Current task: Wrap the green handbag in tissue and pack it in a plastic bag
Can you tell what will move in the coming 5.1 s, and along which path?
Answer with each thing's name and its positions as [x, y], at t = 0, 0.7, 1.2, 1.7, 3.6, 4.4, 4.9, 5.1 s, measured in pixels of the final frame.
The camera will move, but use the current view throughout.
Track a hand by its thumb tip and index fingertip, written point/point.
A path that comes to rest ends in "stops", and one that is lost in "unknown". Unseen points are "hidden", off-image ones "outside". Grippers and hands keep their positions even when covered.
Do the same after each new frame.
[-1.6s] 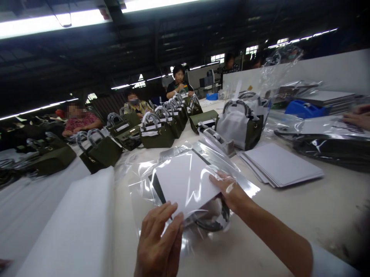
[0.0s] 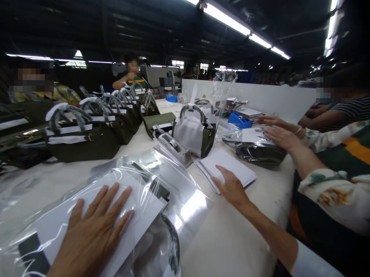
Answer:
white and brown cardboard sheet: [229, 168] [228, 177] [237, 182] [233, 172] [233, 176] outside outside outside
left hand: [122, 215]/[128, 194] [122, 215]/[128, 194] [122, 214]/[127, 192] [122, 214]/[128, 191] outside/[242, 265] outside/[193, 266] outside outside
right hand: [212, 178]/[215, 170] [209, 165]/[209, 156] [246, 216]/[227, 180] [228, 185]/[224, 179] [224, 191]/[227, 193] [283, 243]/[259, 232] outside outside

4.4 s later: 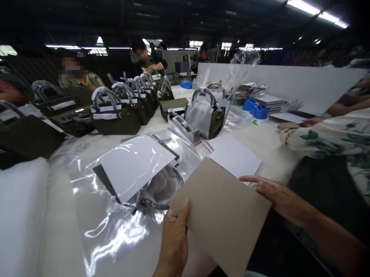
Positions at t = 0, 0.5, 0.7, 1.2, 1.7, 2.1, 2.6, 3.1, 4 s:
white cardboard sheet: [136, 165] [136, 165] [136, 165] [134, 154] [134, 154] [135, 155] [137, 161] [129, 162] hidden
white and brown cardboard sheet: [221, 213] [232, 242] [210, 262] [190, 224] [183, 211] [165, 188] hidden hidden hidden
green handbag in clear plastic bag: [143, 178] [143, 178] [144, 172] [144, 170] [144, 168] [145, 169] [147, 175] [142, 171] [145, 188]
left hand: [190, 201]/[192, 195] [167, 215]/[168, 206] [162, 201]/[160, 202] [159, 194]/[155, 192] [159, 191]/[155, 189] [159, 191]/[156, 187] [156, 205]/[156, 192] [142, 174]/[147, 155] [8, 105]/outside
right hand: [256, 186]/[244, 186] [262, 249]/[259, 253] [244, 250]/[241, 255] [220, 222]/[217, 218] [201, 214]/[194, 207] [169, 189]/[167, 185] unknown

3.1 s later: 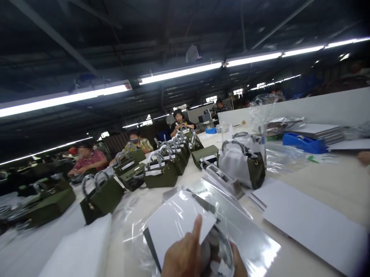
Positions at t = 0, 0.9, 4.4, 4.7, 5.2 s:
green handbag in clear plastic bag: [190, 235] [202, 266] outside outside outside
left hand: [194, 244]/[197, 221] [139, 199]/[135, 204] [153, 250]/[158, 257] [211, 264]/[218, 276] [182, 248]/[186, 258]
right hand: [219, 253]/[222, 241] [194, 161]/[192, 160] unknown

